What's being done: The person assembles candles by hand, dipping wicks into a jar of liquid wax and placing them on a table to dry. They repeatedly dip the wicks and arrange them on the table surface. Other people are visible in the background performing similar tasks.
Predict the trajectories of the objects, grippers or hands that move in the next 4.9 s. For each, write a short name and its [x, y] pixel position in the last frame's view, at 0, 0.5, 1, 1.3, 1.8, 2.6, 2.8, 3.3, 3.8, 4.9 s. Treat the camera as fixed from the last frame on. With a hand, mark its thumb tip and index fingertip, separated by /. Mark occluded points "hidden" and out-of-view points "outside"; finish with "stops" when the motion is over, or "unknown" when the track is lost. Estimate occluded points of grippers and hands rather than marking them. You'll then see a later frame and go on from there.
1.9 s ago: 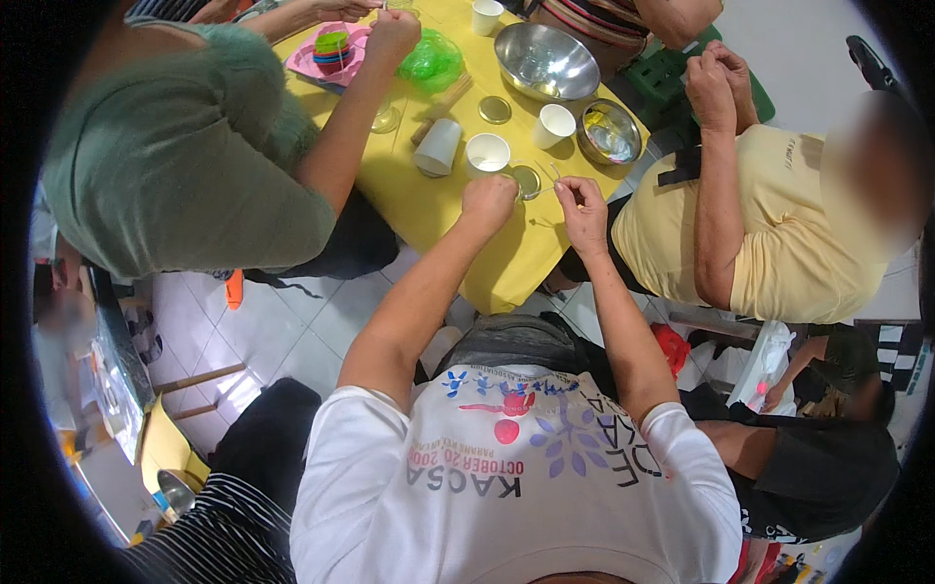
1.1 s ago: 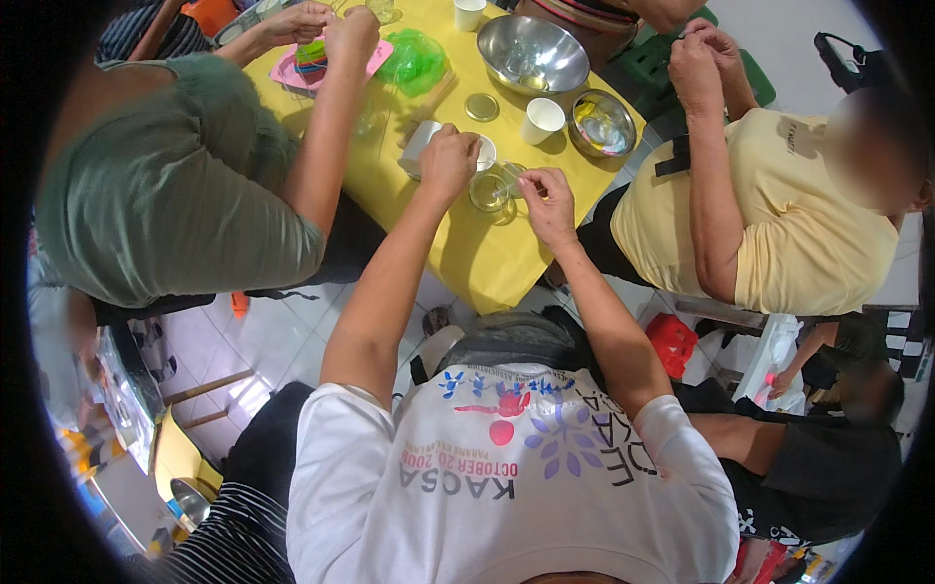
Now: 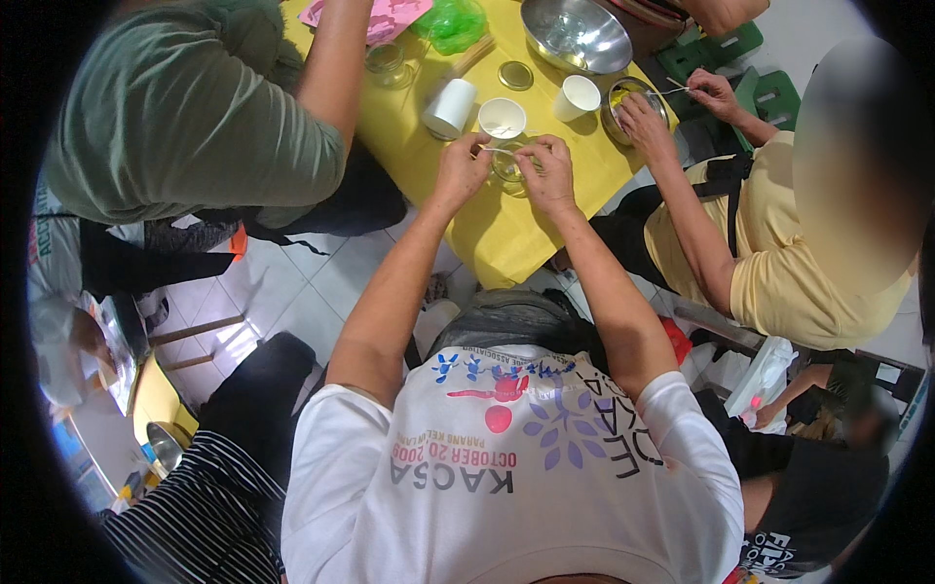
left hand: [487, 151]/[486, 138] [493, 155]/[494, 136] [494, 158]/[495, 141] [499, 156]/[500, 147] [501, 153]/[501, 145] [498, 158]/[497, 150] stops

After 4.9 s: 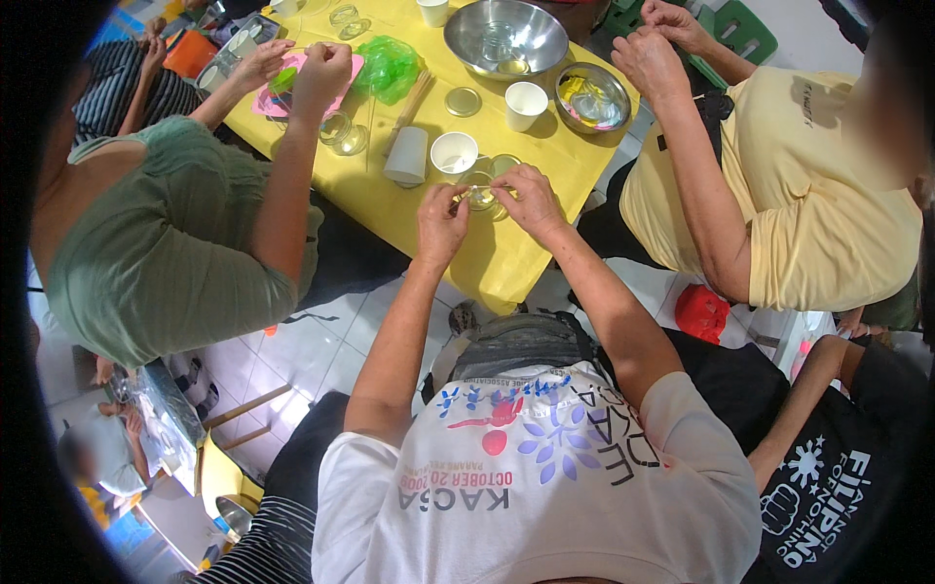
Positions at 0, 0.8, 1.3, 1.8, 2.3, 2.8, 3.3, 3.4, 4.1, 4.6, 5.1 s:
white candle wick with metal tab: [479, 187] [475, 186] [477, 188] [478, 189] [478, 189] [466, 196] [466, 195] [468, 191] [455, 177] [450, 198] [446, 182]
thin wooden toothpick: hidden hidden hidden hidden [441, 217] [452, 208] [450, 207] [444, 214] [462, 165] [453, 178] [453, 176]
left hand: [466, 199]/[464, 188] [454, 206]/[451, 197] [445, 205]/[442, 200] [444, 209]/[440, 203] [452, 212]/[445, 202] [457, 210]/[451, 197] [457, 208]/[450, 196] [453, 210]/[446, 196] [475, 188]/[471, 169] [452, 183]/[462, 170] [459, 176]/[463, 168]
right hand: [496, 192]/[498, 186] [496, 192]/[497, 188] [496, 193]/[498, 188] [497, 194]/[497, 188] [496, 194]/[497, 188] [477, 196]/[473, 187] [479, 193]/[473, 185] [483, 190]/[477, 183] [483, 178]/[487, 170] [478, 195]/[482, 182] [477, 186]/[487, 176]

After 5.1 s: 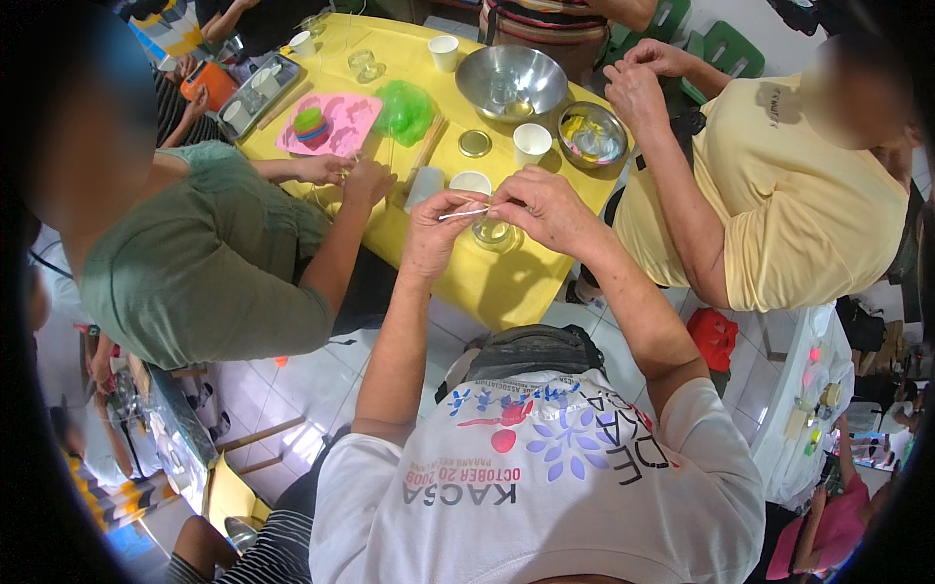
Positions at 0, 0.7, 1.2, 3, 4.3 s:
white candle wick with metal tab: [466, 215] [470, 212] [470, 212] [477, 214] [516, 225]
thin wooden toothpick: [472, 209] [476, 187] [473, 186] hidden [461, 196]
left hand: [477, 210]/[480, 202] [483, 197]/[486, 193] [478, 194]/[481, 194] [486, 194]/[490, 197] [443, 191]/[443, 188]
right hand: [494, 217]/[502, 208] [500, 201]/[507, 198] [501, 206]/[505, 196] [507, 211]/[511, 207] [543, 230]/[547, 229]

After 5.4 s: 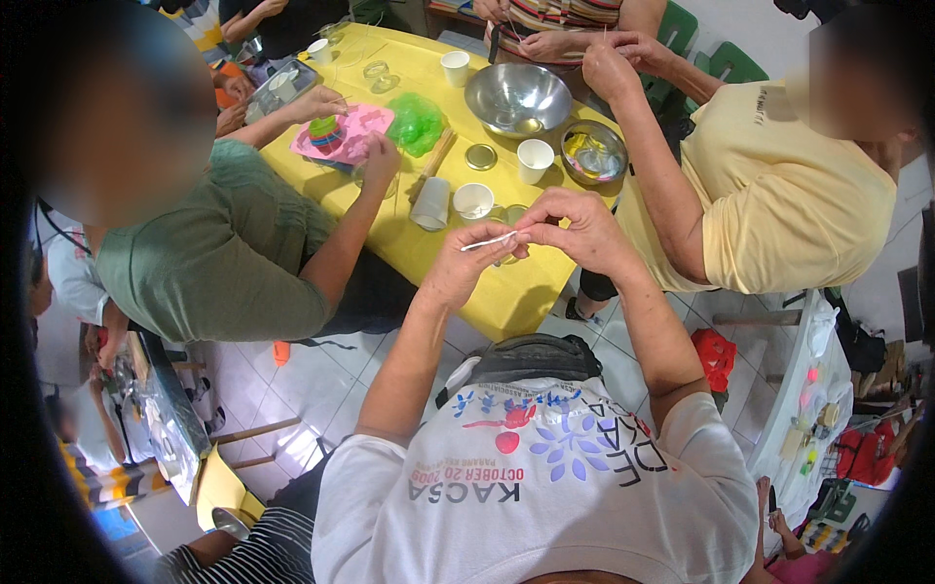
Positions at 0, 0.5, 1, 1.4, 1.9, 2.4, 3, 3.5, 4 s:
white candle wick with metal tab: [492, 241] [488, 229] [482, 225] [488, 236] [490, 251] [486, 247] [478, 247] [479, 244] [483, 254]
left hand: [515, 241]/[524, 237] [513, 230]/[519, 225] [511, 221]/[515, 216] [514, 231]/[518, 227] [518, 250]/[525, 239] [519, 254]/[527, 242] [512, 250]/[521, 240] stops
right hand: [524, 236]/[522, 230] [528, 228]/[524, 219] [535, 211]/[530, 205] [537, 227]/[535, 218] [548, 250]/[540, 239] [546, 253]/[541, 244] [534, 248]/[535, 238] [536, 238]/[533, 226] [535, 242]/[530, 230]

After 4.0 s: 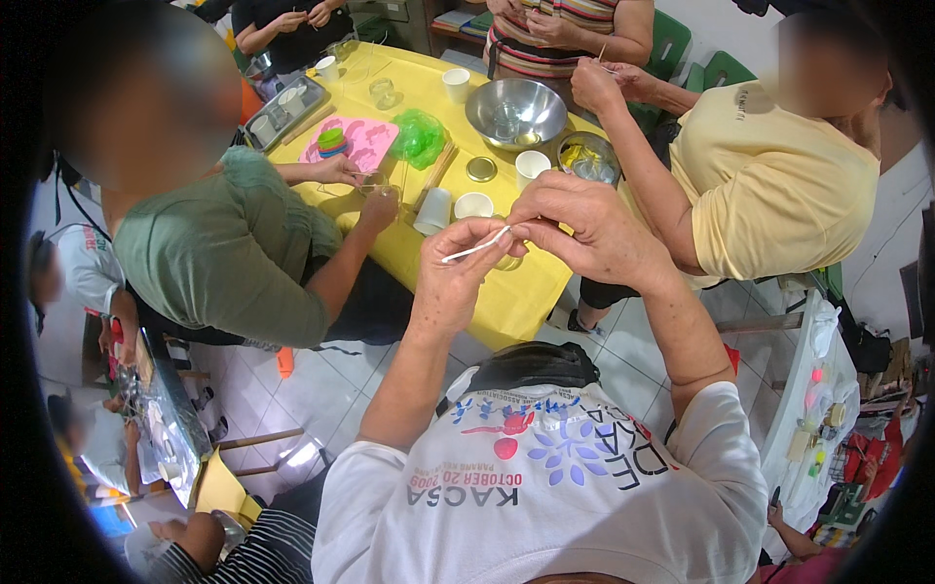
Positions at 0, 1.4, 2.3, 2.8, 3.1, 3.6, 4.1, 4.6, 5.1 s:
white candle wick with metal tab: [479, 247] [530, 235] [546, 210] [544, 202] [523, 199] [506, 209] [505, 197] [516, 192] [505, 187]
left hand: [507, 237]/[514, 229] [492, 222]/[505, 213] [499, 223]/[512, 218] [517, 239]/[527, 236] [515, 235]/[526, 234] [514, 233]/[524, 233] [518, 241]/[527, 230] [521, 228]/[527, 223] [518, 223]/[520, 218]
right hand: [526, 233]/[522, 223] [522, 228]/[513, 203] [526, 223]/[515, 207] [535, 221]/[526, 221] [532, 222]/[537, 218] [534, 233]/[532, 223] [533, 235]/[535, 222] [540, 223]/[541, 212] [531, 218]/[537, 205]

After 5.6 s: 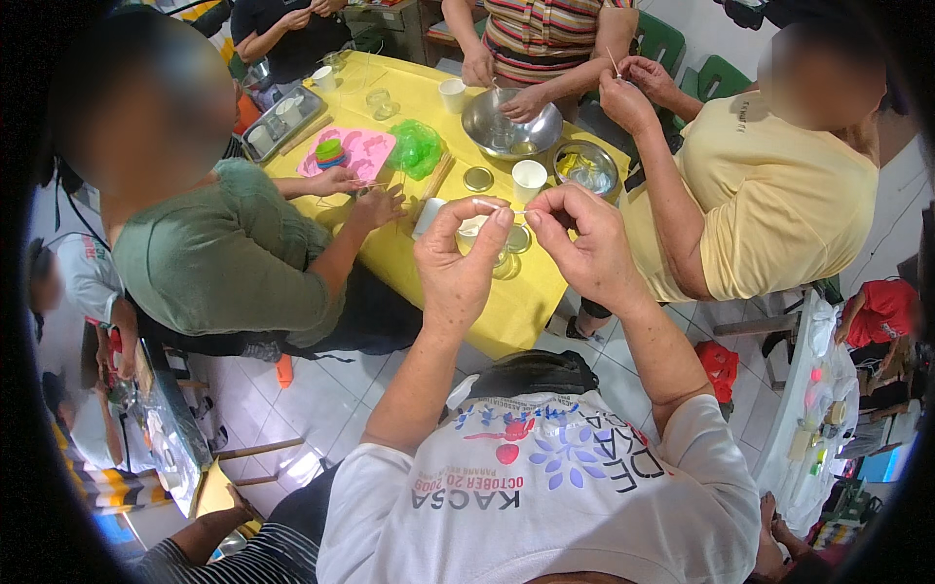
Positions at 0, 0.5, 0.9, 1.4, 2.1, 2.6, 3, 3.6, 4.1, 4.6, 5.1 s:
white candle wick with metal tab: [501, 209] [526, 228] [528, 242] [541, 252] [538, 249] [532, 236] [531, 235] [531, 248] [519, 244] [520, 244] [518, 234]
left hand: [508, 222]/[499, 215] [523, 245]/[519, 228] [512, 236]/[511, 229] [514, 238]/[517, 233] [508, 232]/[512, 225] [512, 228]/[522, 225] [519, 227]/[534, 231] [530, 234]/[536, 242] [517, 227]/[526, 234] [515, 233]/[524, 233] [515, 239]/[519, 235]
right hand: [534, 220]/[539, 213] [527, 210]/[528, 208] [529, 222]/[527, 217] [529, 231]/[529, 225] [530, 242]/[531, 225] [530, 232]/[529, 218] [536, 231]/[535, 222] [543, 236]/[543, 229] [539, 229]/[535, 220] [539, 229]/[525, 216] [532, 233]/[532, 223]

